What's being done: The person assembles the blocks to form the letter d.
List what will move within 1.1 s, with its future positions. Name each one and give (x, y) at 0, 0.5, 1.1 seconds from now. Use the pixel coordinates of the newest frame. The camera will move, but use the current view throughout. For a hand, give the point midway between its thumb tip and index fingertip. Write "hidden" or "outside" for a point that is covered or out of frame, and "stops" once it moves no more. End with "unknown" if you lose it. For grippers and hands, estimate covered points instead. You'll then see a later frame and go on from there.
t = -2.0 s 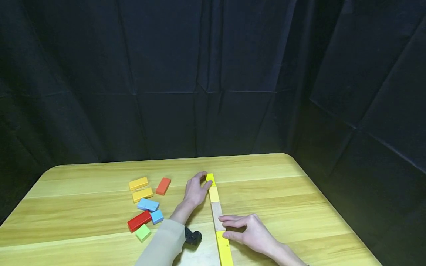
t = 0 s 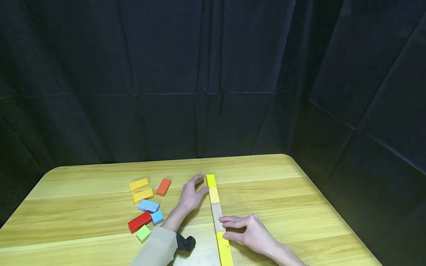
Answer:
left hand: (214, 178) (210, 190) (200, 209)

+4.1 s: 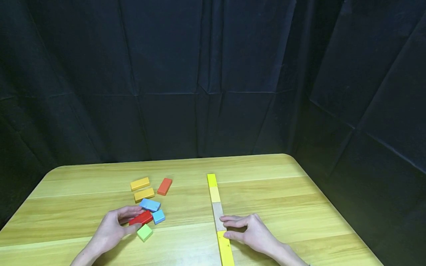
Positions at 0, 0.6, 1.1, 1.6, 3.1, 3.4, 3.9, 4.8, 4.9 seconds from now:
dark red rectangular block: (141, 219) (142, 216) (162, 211) (178, 212) (200, 205) stops
left hand: (154, 213) (157, 209) (175, 206) (190, 205) (210, 199) stops

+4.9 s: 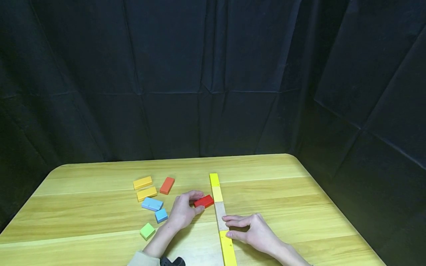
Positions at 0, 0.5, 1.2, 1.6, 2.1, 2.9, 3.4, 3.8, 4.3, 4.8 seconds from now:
left hand: (212, 198) (212, 198) (212, 197) (205, 198) (189, 201) (164, 198) (161, 199) (161, 200) (163, 201) (163, 202)

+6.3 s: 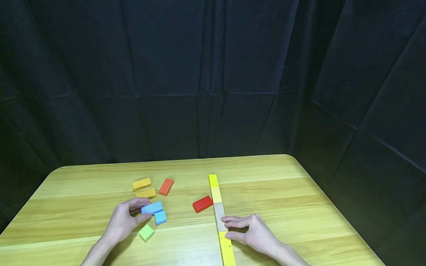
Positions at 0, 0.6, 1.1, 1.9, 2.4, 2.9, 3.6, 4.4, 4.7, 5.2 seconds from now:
long light blue block: (152, 208) (156, 208) (162, 209) (175, 211) (184, 212) stops
left hand: (162, 204) (165, 203) (172, 205) (183, 207) (192, 208) stops

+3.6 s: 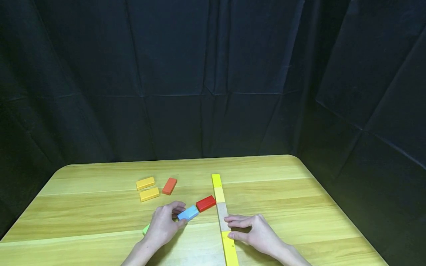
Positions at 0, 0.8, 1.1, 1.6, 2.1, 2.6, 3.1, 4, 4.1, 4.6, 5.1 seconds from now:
left hand: (196, 210) (197, 210) (197, 210) (197, 210) (197, 208) (197, 210) (196, 208) (165, 190) (163, 190) (158, 192) (158, 192)

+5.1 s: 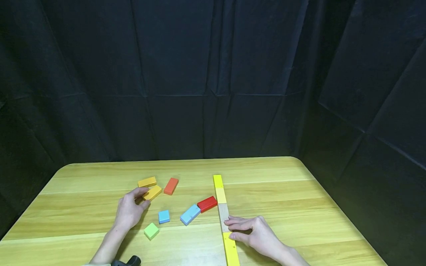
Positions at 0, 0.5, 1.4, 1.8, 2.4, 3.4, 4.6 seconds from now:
orange-yellow rectangular block: (152, 194) (152, 194) (152, 194) (153, 194) (156, 200) (173, 221) (176, 235)
left hand: (160, 192) (160, 194) (160, 192) (160, 192) (162, 197) (179, 217) (185, 234)

